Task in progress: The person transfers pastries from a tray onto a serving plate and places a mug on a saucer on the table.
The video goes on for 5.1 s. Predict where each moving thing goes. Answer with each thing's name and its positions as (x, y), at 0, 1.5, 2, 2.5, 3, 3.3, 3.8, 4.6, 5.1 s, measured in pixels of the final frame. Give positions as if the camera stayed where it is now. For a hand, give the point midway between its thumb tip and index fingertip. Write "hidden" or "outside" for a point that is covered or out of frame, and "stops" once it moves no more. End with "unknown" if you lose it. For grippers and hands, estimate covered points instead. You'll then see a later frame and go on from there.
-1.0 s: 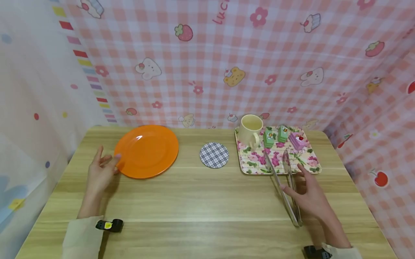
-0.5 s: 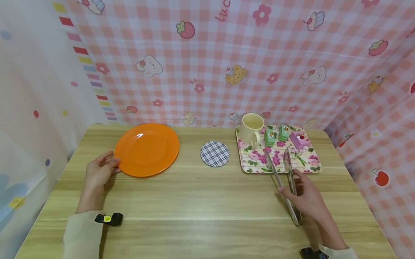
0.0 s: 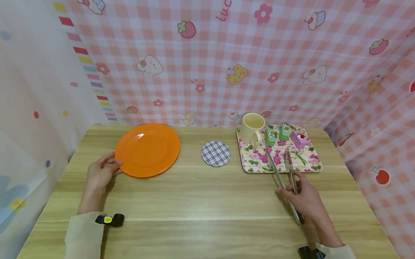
metal tongs: (287, 183) (298, 170) (307, 164) (312, 161) (313, 157) stops
right hand: (281, 177) (295, 169) (300, 163) (304, 159) (308, 156) (310, 155) (308, 158) stops

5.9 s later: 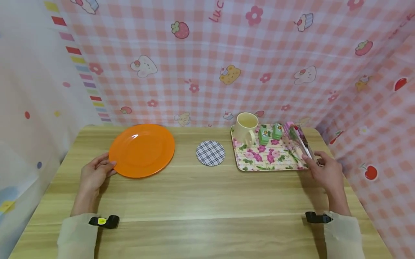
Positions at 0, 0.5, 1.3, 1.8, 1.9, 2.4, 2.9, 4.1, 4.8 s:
metal tongs: (306, 151) (302, 149) (295, 147) (284, 147) (281, 148) (272, 150) (259, 152) (237, 153) (223, 153)
pink cake slice with cherry: (291, 129) (286, 127) (277, 123) (266, 123) (262, 124) (252, 126) (239, 130) (215, 132) (201, 134)
right hand: (302, 153) (298, 152) (290, 150) (282, 151) (279, 152) (268, 154) (256, 157) (235, 157) (222, 157)

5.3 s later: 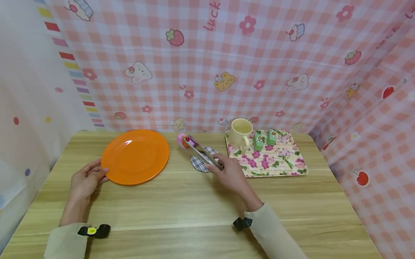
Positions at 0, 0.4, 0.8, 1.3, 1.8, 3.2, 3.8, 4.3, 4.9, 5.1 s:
metal tongs: (206, 156) (198, 156) (189, 154) (176, 153) (167, 150) (152, 157) (152, 156) (155, 156) (160, 156) (164, 158)
pink cake slice with cherry: (184, 140) (176, 140) (165, 138) (153, 138) (144, 137) (130, 146) (131, 148) stops
right hand: (206, 160) (198, 160) (190, 158) (178, 156) (169, 154) (155, 162) (155, 160) (158, 161) (164, 160) (167, 161)

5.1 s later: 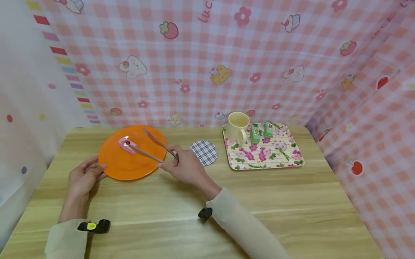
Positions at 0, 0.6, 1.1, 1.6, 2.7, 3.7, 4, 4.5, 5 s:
metal tongs: (161, 153) (174, 153) (184, 153) (198, 148) (233, 137) (260, 135) (269, 134) (274, 138) (277, 142)
right hand: (165, 156) (176, 156) (187, 155) (201, 151) (231, 140) (256, 136) (265, 135) (271, 138) (274, 142)

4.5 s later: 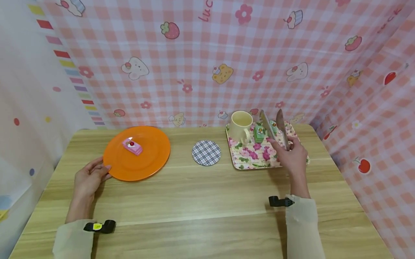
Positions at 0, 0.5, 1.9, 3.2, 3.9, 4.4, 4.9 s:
metal tongs: (278, 137) (281, 141) (282, 144) (285, 140) (281, 136) stops
green cake slice: (273, 127) (273, 127) (274, 129) (274, 123) (270, 118) (270, 117) (266, 116)
right hand: (274, 137) (277, 141) (276, 147) (279, 144) (276, 141) stops

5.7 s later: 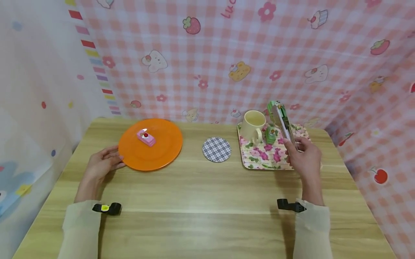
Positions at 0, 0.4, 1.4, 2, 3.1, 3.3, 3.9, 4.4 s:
metal tongs: (287, 132) (282, 131) (234, 137) (216, 139) (179, 150) (175, 153) (169, 155) (173, 159)
green cake slice: (276, 109) (269, 109) (216, 116) (195, 119) (157, 135) (153, 139) (149, 147) (152, 151)
right hand: (282, 138) (276, 138) (233, 143) (215, 145) (183, 155) (179, 157) (175, 162) (178, 164)

